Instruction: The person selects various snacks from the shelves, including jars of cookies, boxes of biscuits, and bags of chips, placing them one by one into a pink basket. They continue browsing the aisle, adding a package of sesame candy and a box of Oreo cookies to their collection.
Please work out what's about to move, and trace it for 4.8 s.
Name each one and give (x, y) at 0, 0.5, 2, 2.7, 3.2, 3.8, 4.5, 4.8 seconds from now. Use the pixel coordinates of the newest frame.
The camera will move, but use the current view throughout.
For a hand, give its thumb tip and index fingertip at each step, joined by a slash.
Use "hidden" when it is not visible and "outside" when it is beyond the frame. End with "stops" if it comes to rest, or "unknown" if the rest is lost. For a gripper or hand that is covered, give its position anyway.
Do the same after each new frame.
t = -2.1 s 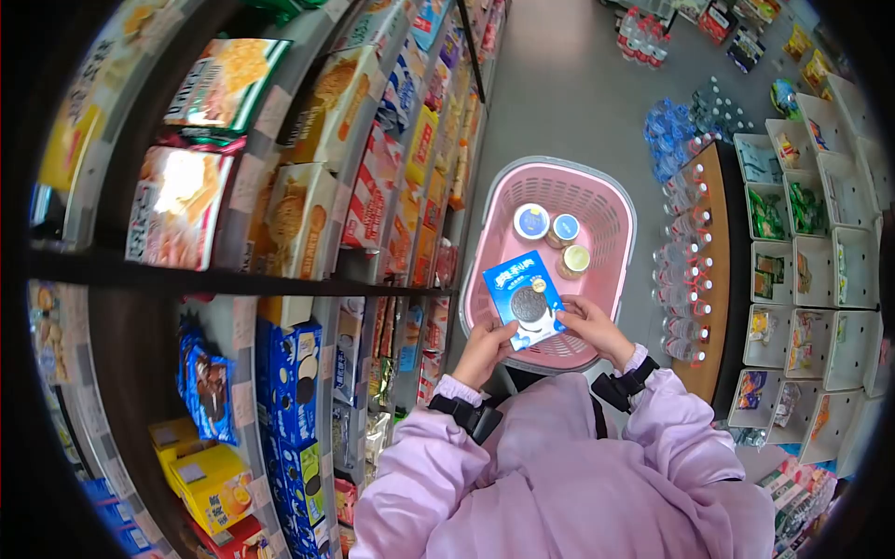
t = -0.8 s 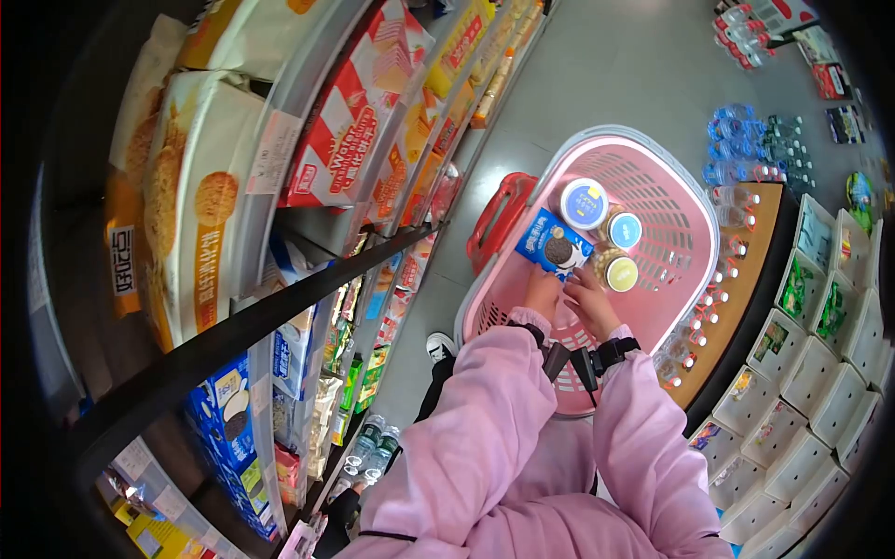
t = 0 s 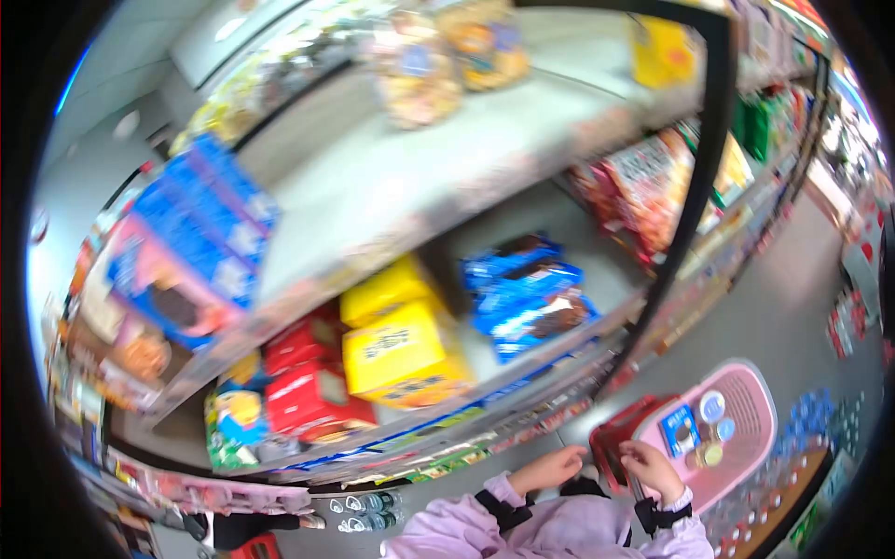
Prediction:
pink and blue Oreo box: (165, 291) (165, 291) (567, 431) (693, 464) (686, 440) (687, 423) stops
left hand: (580, 466)/(586, 453) (309, 492)/(295, 455) (510, 519)/(477, 449) (681, 475)/(678, 453) (677, 456)/(674, 442) (687, 447)/(685, 430) (605, 478)/(613, 461) (457, 485)/(461, 455)
right hand: (625, 462)/(623, 447) (356, 487)/(324, 461) (620, 517)/(667, 426) (704, 476)/(709, 465) (693, 455)/(700, 450) (696, 440)/(704, 430) (651, 464)/(648, 457) (527, 479)/(518, 467)

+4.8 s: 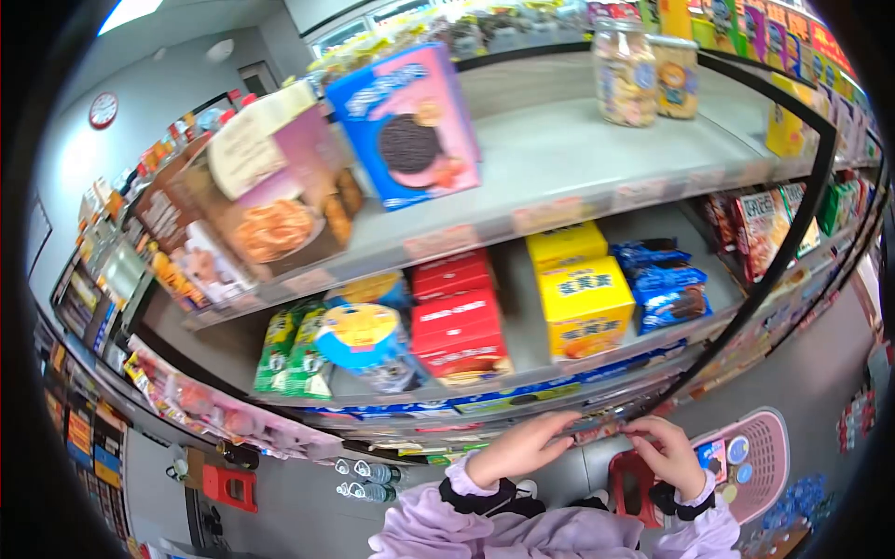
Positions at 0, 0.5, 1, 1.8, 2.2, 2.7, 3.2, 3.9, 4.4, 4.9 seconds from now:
abalone pastry box: (266, 189) (266, 189) (269, 191) (561, 300) (749, 436) (728, 488) (723, 462) stops
left hand: (569, 446)/(576, 417) (263, 333)/(229, 285) (260, 275)/(215, 237) (496, 421)/(449, 337) (717, 457)/(726, 420) (719, 492)/(718, 480) (713, 482)/(709, 461) (718, 481)/(715, 457) (705, 490)/(710, 482) (556, 460)/(571, 440)
right hand: (636, 444)/(630, 432) (361, 324)/(341, 276) (296, 245)/(298, 190) (621, 422)/(677, 335) (747, 471)/(758, 455) (741, 503)/(734, 503) (730, 487)/(722, 492) (721, 492)/(724, 483) (720, 490)/(721, 487) (644, 463)/(642, 446)

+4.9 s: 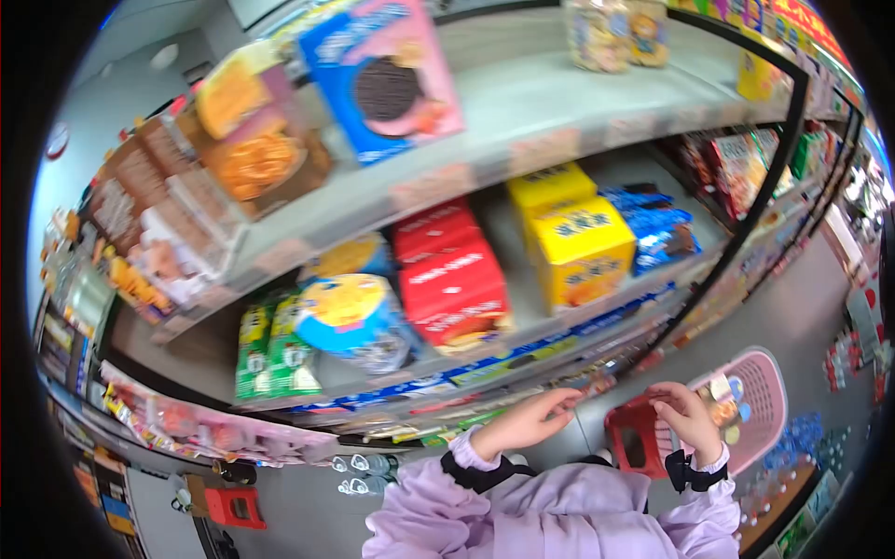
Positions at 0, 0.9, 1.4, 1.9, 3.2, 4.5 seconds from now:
brown Franzzi butter coconut box: (161, 224) (169, 221) (170, 219) (153, 183) (748, 407) (729, 406)
left hand: (570, 418)/(580, 395) (190, 337)/(150, 307) (180, 336)/(147, 304) (168, 332)/(129, 297) (730, 431)/(730, 414) (718, 420)/(718, 416)
right hand: (658, 407)/(653, 391) (181, 277)/(179, 224) (177, 287)/(167, 232) (165, 270)/(150, 217) (757, 437)/(759, 422) (744, 435)/(751, 428)

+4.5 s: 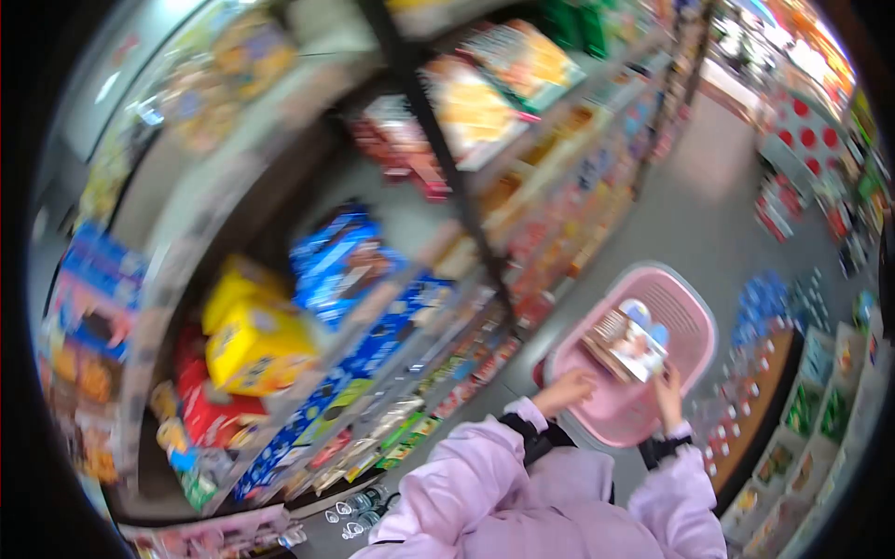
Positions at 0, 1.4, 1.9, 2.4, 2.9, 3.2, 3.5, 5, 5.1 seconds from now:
black Franzzi cookie box: hidden (91, 464) (89, 459) hidden (167, 470) (355, 438) (536, 395) (655, 324) (653, 325)
right hand: (654, 375)/(664, 361) (120, 493)/(100, 479) (117, 481)/(95, 465) unknown

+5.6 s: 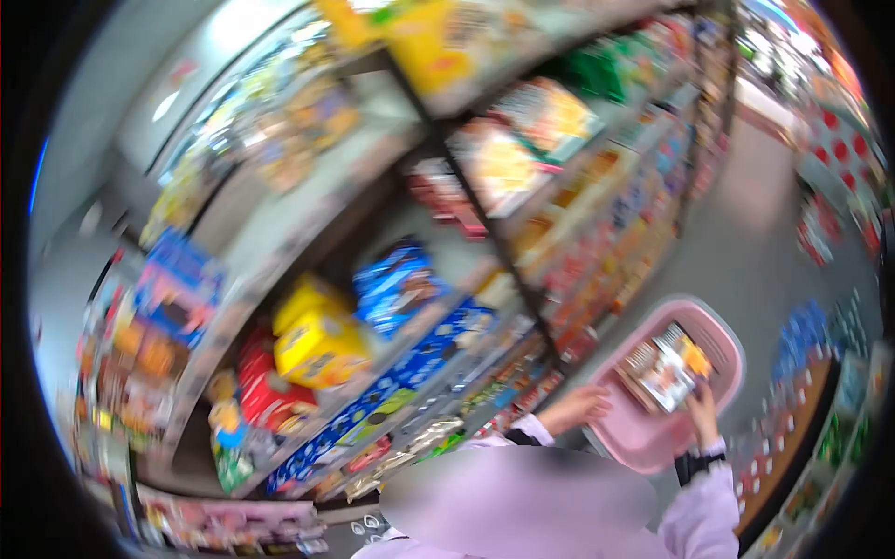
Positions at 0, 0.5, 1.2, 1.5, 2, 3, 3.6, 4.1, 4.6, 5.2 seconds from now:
green fish biscuit box: (133, 438) (133, 438) (133, 438) (134, 437) (132, 447) (267, 473) (537, 466) (680, 379) (694, 348) (687, 346)
left hand: (600, 400)/(609, 395) (392, 447)/(405, 434) (164, 477)/(149, 471) (153, 461)/(138, 463) (149, 454)/(135, 469) (255, 498)/(239, 478) (503, 482)/(507, 467) (668, 396)/(664, 397) (691, 374)/(688, 372) (600, 400)/(603, 394)
right hand: (686, 393)/(692, 378) (476, 455)/(470, 435) (162, 477)/(150, 473) (119, 437)/(108, 432) (124, 460)/(111, 451) (256, 485)/(248, 457) (572, 449)/(586, 427) (693, 419)/(682, 415) (708, 364)/(703, 373) (697, 367)/(696, 362)

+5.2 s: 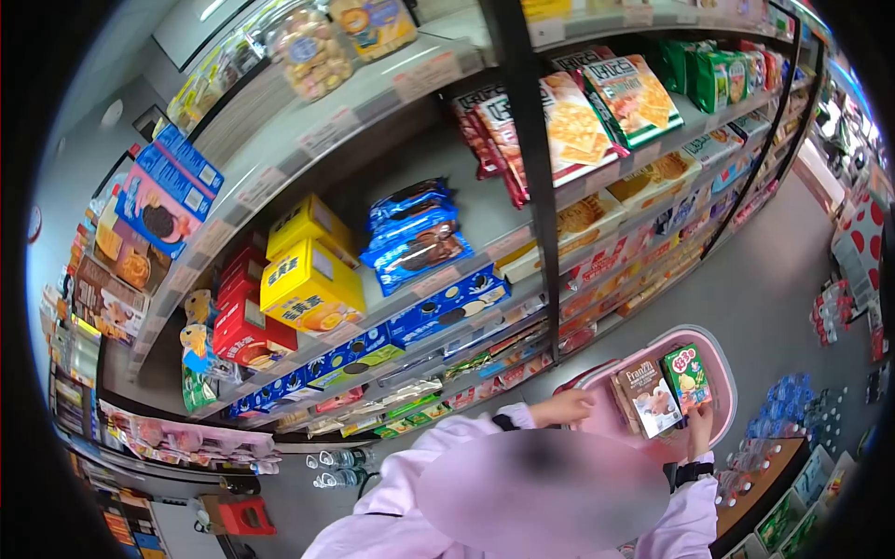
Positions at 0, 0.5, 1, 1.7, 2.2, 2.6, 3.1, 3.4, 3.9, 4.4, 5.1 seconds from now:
blue cookie packet: (421, 256) (421, 256) (408, 254) (582, 340) (654, 395) (651, 375) (648, 368) stops
yellow egg yolk pie box: (312, 286) (312, 286) (312, 286) (312, 286) (312, 286) (312, 286) (312, 286) (312, 286) (312, 286) (303, 289) (619, 377)
left hand: (594, 412)/(598, 405) (390, 350)/(361, 301) (398, 320)/(381, 276) (549, 402)/(548, 347) (643, 408)/(648, 397) (645, 389)/(646, 388) (614, 415)/(622, 403) (581, 436)/(583, 427) (377, 375)/(360, 349) (324, 349)/(275, 321) (583, 413)/(595, 369)
right hand: (691, 404)/(691, 399) (498, 302)/(496, 283) (439, 263)/(445, 242) (605, 389)/(628, 364) (669, 414)/(682, 401) (670, 374)/(675, 360) (664, 422)/(672, 400) (632, 462)/(638, 443) (492, 400)/(486, 374) (344, 347)/(336, 297) (606, 433)/(653, 402)

